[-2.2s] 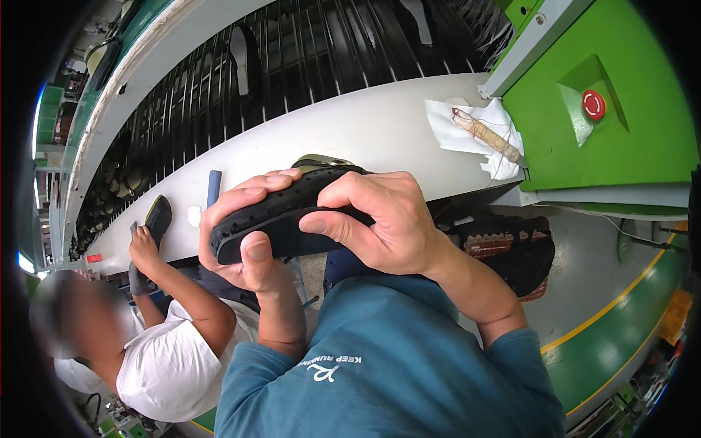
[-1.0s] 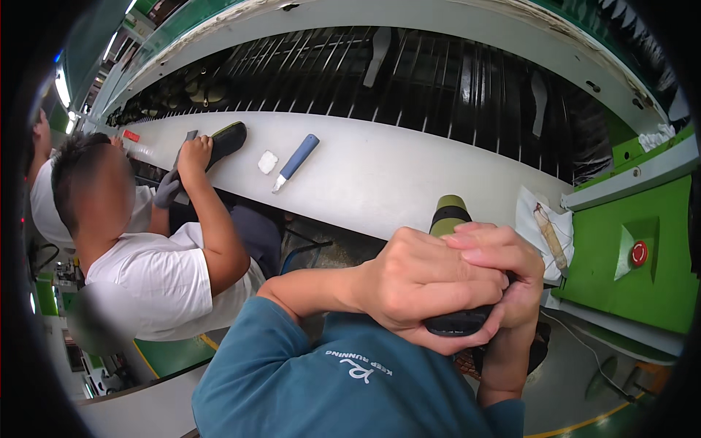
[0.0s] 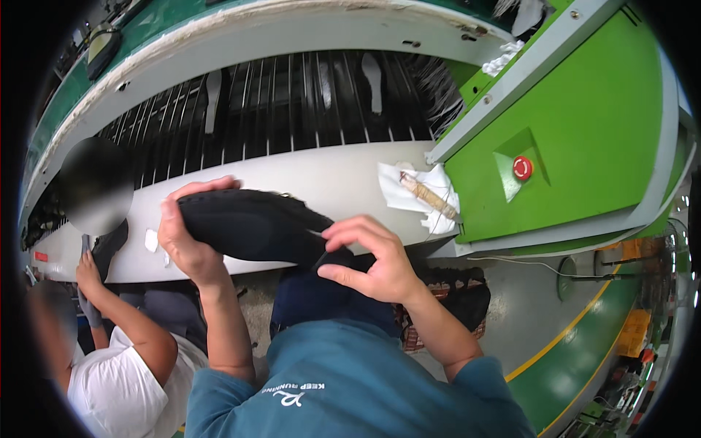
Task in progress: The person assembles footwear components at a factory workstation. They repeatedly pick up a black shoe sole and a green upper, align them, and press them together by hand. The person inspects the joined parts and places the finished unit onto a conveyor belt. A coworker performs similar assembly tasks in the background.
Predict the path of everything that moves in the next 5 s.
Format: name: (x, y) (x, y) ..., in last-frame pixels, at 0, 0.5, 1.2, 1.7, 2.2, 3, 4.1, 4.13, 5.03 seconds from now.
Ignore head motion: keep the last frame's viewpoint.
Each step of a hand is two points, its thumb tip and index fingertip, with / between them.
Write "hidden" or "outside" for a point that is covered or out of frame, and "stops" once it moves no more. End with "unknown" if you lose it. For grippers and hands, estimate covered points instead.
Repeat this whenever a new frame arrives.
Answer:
black shoe upper on green last: (257, 200) (294, 196) (293, 195) (277, 167) (263, 149) (308, 232) (317, 248) (317, 248) (307, 255)
black shoe sole: (257, 233) (335, 217) (363, 246) (325, 206) (297, 188) (324, 269) (325, 288) (325, 288) (320, 297)
left hand: (164, 205)/(207, 184) (237, 250)/(246, 226) (333, 206)/(258, 131) (314, 183)/(252, 113) (224, 155)/(256, 116) (291, 200)/(322, 188) (333, 276)/(338, 225) (331, 276)/(338, 226) (315, 280)/(319, 237)
right hand: (325, 274)/(333, 241) (347, 180)/(366, 162) (333, 242)/(364, 227) (300, 233)/(346, 172) (281, 205)/(314, 157) (324, 230)/(335, 215) (331, 268)/(351, 248) (331, 269)/(350, 250) (315, 283)/(333, 266)

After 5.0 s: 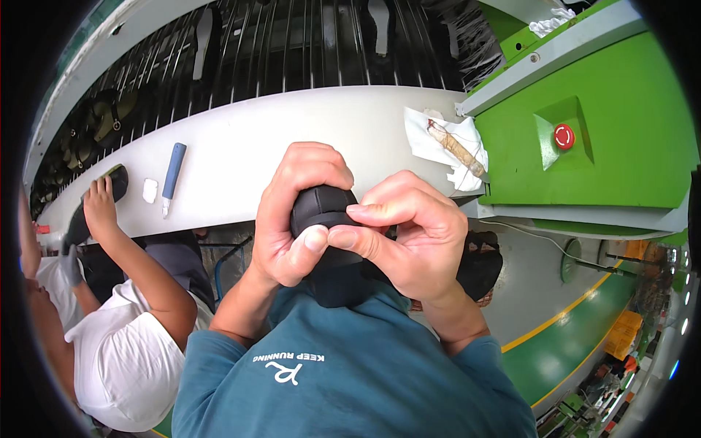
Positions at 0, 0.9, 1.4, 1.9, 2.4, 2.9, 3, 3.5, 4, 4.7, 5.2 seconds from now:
black shoe upper on green last: (324, 205) (313, 168) (292, 178) (299, 177) (296, 183) (303, 178) (307, 177) (325, 180) (323, 176) (337, 161) (353, 154)
black shoe sole: (337, 257) (317, 188) (304, 205) (306, 207) (307, 223) (310, 213) (311, 210) (327, 215) (324, 213) (344, 190) (372, 176)
left hand: (333, 236)/(340, 182) (253, 192)/(244, 160) (258, 213)/(251, 177) (271, 210)/(255, 181) (269, 216)/(257, 195) (260, 206)/(254, 183) (263, 207)/(257, 183) (291, 217)/(283, 210) (299, 212)/(287, 209) (294, 190)/(283, 185) (348, 172)/(345, 135)
right hand: (332, 239)/(356, 219) (275, 186)/(278, 165) (278, 208)/(284, 185) (283, 214)/(287, 189) (290, 217)/(304, 195) (305, 206)/(315, 163) (336, 201)/(346, 160) (339, 207)/(351, 197) (332, 202)/(351, 188) (363, 164)/(371, 133) (433, 111)/(419, 106)

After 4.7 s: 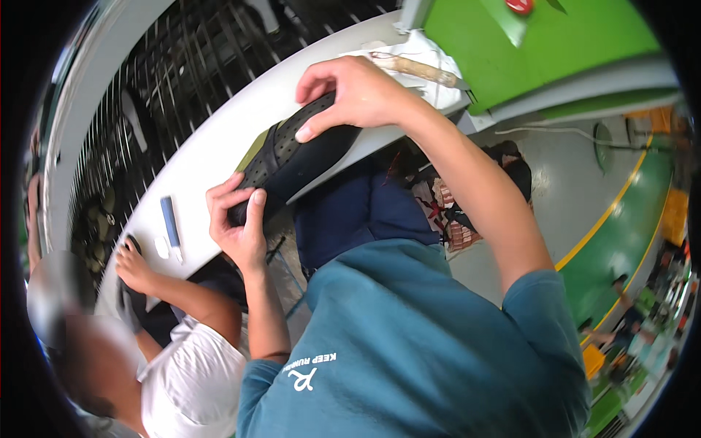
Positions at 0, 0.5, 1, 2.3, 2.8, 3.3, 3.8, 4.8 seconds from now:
black shoe upper on green last: (279, 148) (290, 132) (242, 109) (288, 114) (279, 107) (286, 113) (260, 82) (279, 87)
black shoe sole: (301, 170) (321, 143) (238, 118) (296, 142) (289, 133) (292, 136) (268, 103) (282, 109)
left hand: (261, 191)/(249, 193) (293, 153)/(272, 120) (220, 118)/(203, 87) (212, 185)/(209, 169) (204, 179)/(205, 166) (216, 178)/(210, 163) (193, 129)/(198, 127) (258, 116)/(239, 107)
right hand: (309, 135)/(306, 99) (360, 43)/(346, 46) (356, 46)/(346, 50) (344, 109)/(345, 99) (332, 96)/(334, 83) (343, 96)/(348, 86) (317, 61)/(323, 55) (292, 99)/(290, 64)

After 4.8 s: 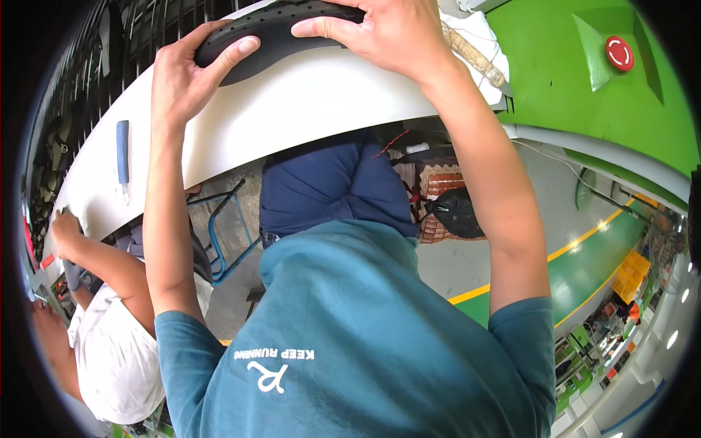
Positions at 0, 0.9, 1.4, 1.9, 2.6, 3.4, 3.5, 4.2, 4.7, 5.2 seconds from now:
black shoe upper on green last: (290, 13) (279, 11) outside outside outside (359, 26) (387, 44) hidden hidden hidden
black shoe sole: (285, 42) (266, 46) (288, 11) (305, 44) (356, 66) (381, 70) (410, 79) hidden hidden hidden
left hand: (252, 42)/(231, 28) outside/(222, 37) unknown
right hand: (305, 31)/outside (286, 31)/outside (247, 49)/outside outside outside outside (544, 30)/outside (335, 67)/(337, 60) stops

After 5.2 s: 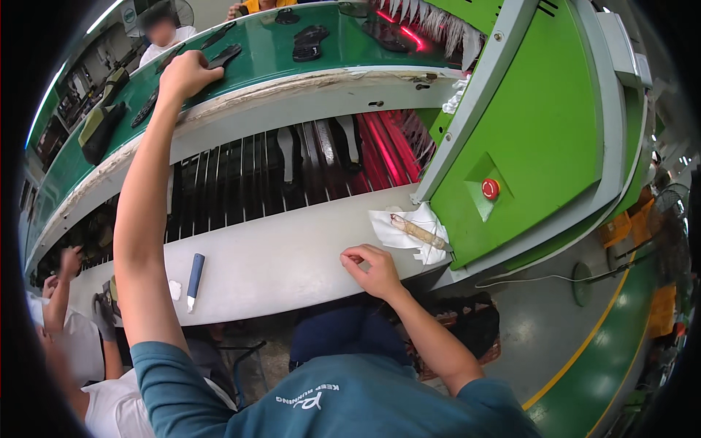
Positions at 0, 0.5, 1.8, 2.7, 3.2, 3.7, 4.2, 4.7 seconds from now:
black shoe sole: (220, 58) (357, 214) (350, 241) (360, 240) (356, 237) (356, 235) (351, 223) (351, 223)
black shoe upper on green last: (287, 154) (287, 154) (300, 167) (319, 245) (324, 260) (323, 251) (318, 249) (321, 243)
left hand: (221, 67)/(199, 68) (333, 274)/(328, 252) (309, 135)/(292, 126) (319, 237)/(304, 209) (328, 260)/(329, 235) (315, 241)/(329, 224) (310, 249)/(322, 226) (322, 265)/(325, 237)
right hand: (346, 258)/(346, 255) (379, 188)/(357, 179) (352, 235)/(353, 238) (367, 221)/(360, 225) (363, 223)/(359, 229) (361, 220)/(358, 226) (345, 244)/(319, 215) (321, 265)/(310, 219)

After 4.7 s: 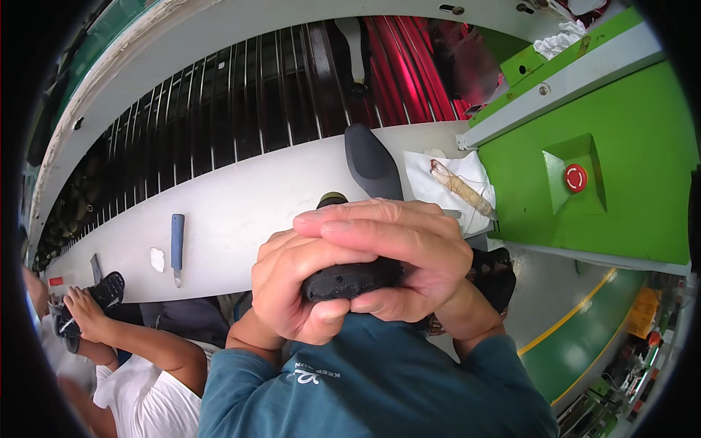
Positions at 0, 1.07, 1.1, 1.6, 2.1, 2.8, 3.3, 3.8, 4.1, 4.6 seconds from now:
black shoe sole: (376, 175) (376, 175) (376, 175) (376, 175) (376, 175) (417, 183) (408, 253) (357, 256) (353, 255) (351, 257)
black shoe upper on green last: (348, 268) (380, 273) (378, 272) (390, 306) (393, 306) (392, 307) (336, 233) (326, 212) (322, 210) (320, 212)
left hand: (352, 312)/(351, 243) (391, 290)/(380, 237) (389, 286)/(377, 234) (435, 339)/(444, 317) (445, 385)/(451, 379) (439, 387)/(445, 375) (306, 212)/(324, 147) (199, 232)/(336, 137) (195, 227)/(335, 137) (193, 227)/(333, 143)
right hand: (353, 319)/(324, 222) (382, 290)/(354, 233) (381, 287)/(353, 231) (437, 366)/(396, 282) (391, 205)/(406, 169) (424, 152)/(417, 148) (428, 261)/(426, 254) (378, 251)/(373, 258) (376, 248)/(367, 255) (375, 251)/(367, 258)

